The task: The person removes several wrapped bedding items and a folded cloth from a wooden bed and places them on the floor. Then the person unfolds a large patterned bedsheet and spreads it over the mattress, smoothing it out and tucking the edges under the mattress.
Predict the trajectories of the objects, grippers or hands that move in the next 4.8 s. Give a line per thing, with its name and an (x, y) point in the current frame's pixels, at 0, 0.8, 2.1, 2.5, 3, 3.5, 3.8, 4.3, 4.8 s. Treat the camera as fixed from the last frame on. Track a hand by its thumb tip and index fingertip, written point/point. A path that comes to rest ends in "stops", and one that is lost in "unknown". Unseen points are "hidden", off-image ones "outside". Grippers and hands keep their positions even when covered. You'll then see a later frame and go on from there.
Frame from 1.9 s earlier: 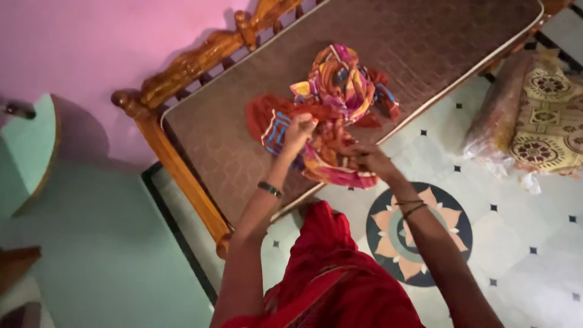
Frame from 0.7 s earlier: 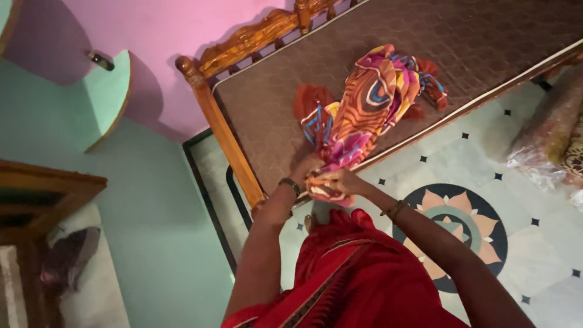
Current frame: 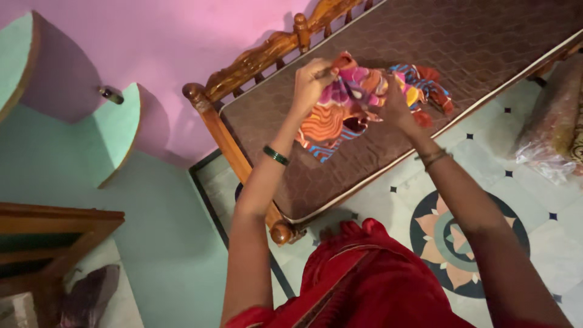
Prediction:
colorful patterned bedsheet: (355, 102) (345, 135) (339, 144) (332, 147) (341, 140) (303, 141) (327, 115) (327, 96) (319, 106)
left hand: (336, 73)/(334, 67) (292, 48)/(287, 38) (201, 48)/(198, 48) (105, 101)/(95, 93) (296, 103)/(294, 91) (133, 78)/(132, 78) (290, 68)/(271, 42) outside (302, 67)/(299, 67)
right hand: (363, 109)/(376, 71) (328, 74)/(331, 71) (303, 147)/(299, 128) (335, 156)/(336, 149) (314, 120)/(316, 113) (392, 117)/(390, 110) (354, 28)/(353, 14) (360, 129)/(362, 114) (359, 65)/(350, 69)

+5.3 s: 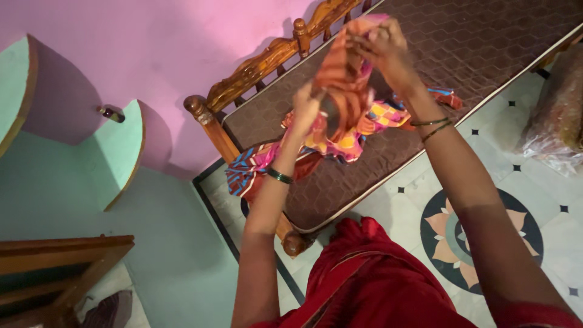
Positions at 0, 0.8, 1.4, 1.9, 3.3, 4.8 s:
colorful patterned bedsheet: (342, 105) (346, 130) (337, 117) (339, 108) (379, 27) (382, 118)
left hand: (326, 88)/(322, 90) (330, 94)/(336, 94) (295, 123)/(290, 126) (254, 100)/(249, 98) (265, 130)/(267, 108) (216, 205)/(211, 204)
right hand: (371, 44)/(374, 33) (346, 88)/(348, 63) (379, 57)/(377, 47) (419, 68)/(431, 45) (478, 65)/(484, 50) (518, 70)/(502, 84)

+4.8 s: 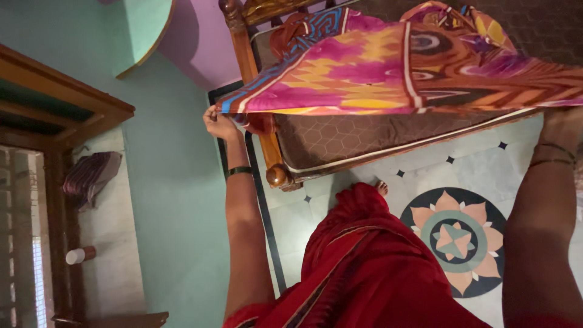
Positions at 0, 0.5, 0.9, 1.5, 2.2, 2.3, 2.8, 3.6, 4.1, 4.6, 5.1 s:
colorful patterned bedsheet: (405, 71) (406, 66) (404, 77) outside (356, 83) (354, 86) (352, 75) (363, 56) (364, 57) (356, 62) (342, 64)
left hand: (215, 105)/(211, 102) (227, 97)/(238, 106) (257, 109)/(272, 110) (191, 15)/(164, 5) (265, 149)/(250, 142) (282, 143)/(273, 139) (433, 91)/(421, 62) (400, 51)/(401, 43) (409, 61)/(411, 60) (393, 72)/(396, 68) (370, 90)/(373, 86)
right hand: (574, 68)/(549, 78) (562, 97)/(539, 106) (538, 117)/(523, 126) outside (476, 83)/(474, 80) (475, 82)/(470, 78) (432, 63)/(432, 56) (481, 57)/(484, 45) (499, 63)/(506, 49) (502, 64)/(504, 67) (476, 86)/(476, 87)

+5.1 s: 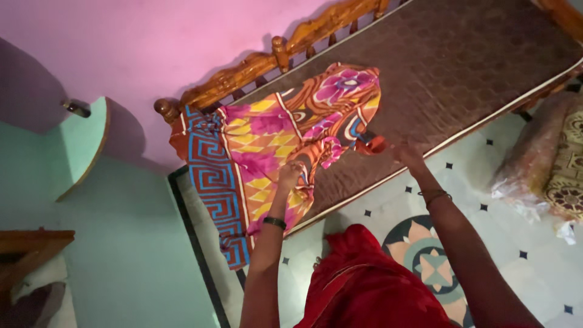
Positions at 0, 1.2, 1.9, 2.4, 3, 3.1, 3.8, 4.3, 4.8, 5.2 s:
colorful patterned bedsheet: (273, 146) (276, 145) (280, 144) (279, 129) (271, 133) (270, 130) (281, 131) (291, 130) (302, 130) (302, 122)
left hand: (304, 162)/(306, 159) (330, 156)/(324, 160) (331, 145)/(331, 136) (315, 121)/(317, 117) (289, 117)/(287, 109) (296, 119)/(295, 109) (312, 116)/(311, 107) (260, 122)/(254, 121) (360, 132)/(351, 113) (342, 90)/(343, 85)
right hand: (392, 142)/(393, 143) (407, 164)/(410, 161) (404, 167)/(404, 165) (337, 136)/(342, 110) (344, 117)/(339, 114) (331, 123)/(330, 116) (364, 104)/(372, 100) (387, 144)/(381, 131) (360, 112)/(361, 106) (358, 118)/(354, 97)

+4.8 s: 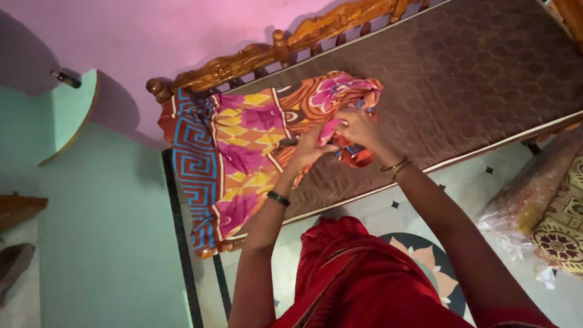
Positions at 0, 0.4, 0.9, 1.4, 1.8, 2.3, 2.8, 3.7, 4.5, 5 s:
colorful patterned bedsheet: (273, 137) (274, 136) (267, 126) (271, 128) (290, 126) (320, 120) (318, 128) (315, 129) (324, 101) (320, 132)
left hand: (333, 148)/(327, 126) (318, 102)/(321, 98) (253, 49)/(259, 52) (271, 55)/(277, 55) (249, 88)/(247, 89) (288, 121)/(283, 120) (343, 139)/(341, 133) (305, 118)/(304, 113) (257, 78)/(251, 73) (293, 172)/(287, 159)
right hand: (335, 127)/(337, 122) (335, 133)/(334, 110) (359, 132)/(362, 119) (327, 117)/(334, 104) (394, 50)/(399, 35) (402, 116)/(398, 107) (341, 146)/(347, 139) (369, 144)/(374, 131) (462, 63)/(468, 55) (453, 144)/(453, 138)

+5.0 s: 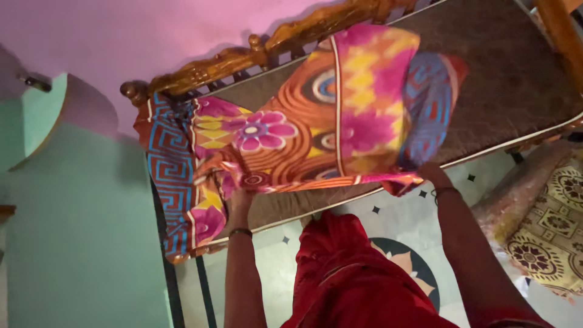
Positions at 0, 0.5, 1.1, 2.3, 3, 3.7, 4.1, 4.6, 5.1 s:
colorful patterned bedsheet: (296, 137) (281, 112) (273, 129) stops
left hand: (258, 182)/(252, 169) (213, 129)/(203, 119) (259, 182)/(256, 180) (438, 110)/(439, 106) (462, 37)/(461, 33) (471, 62)/(464, 58) (469, 67)/(460, 64) (507, 60)/(497, 59) outside
right hand: (418, 158)/(419, 152) (453, 38)/(460, 18) (398, 147)/(397, 142) outside outside outside outside outside outside

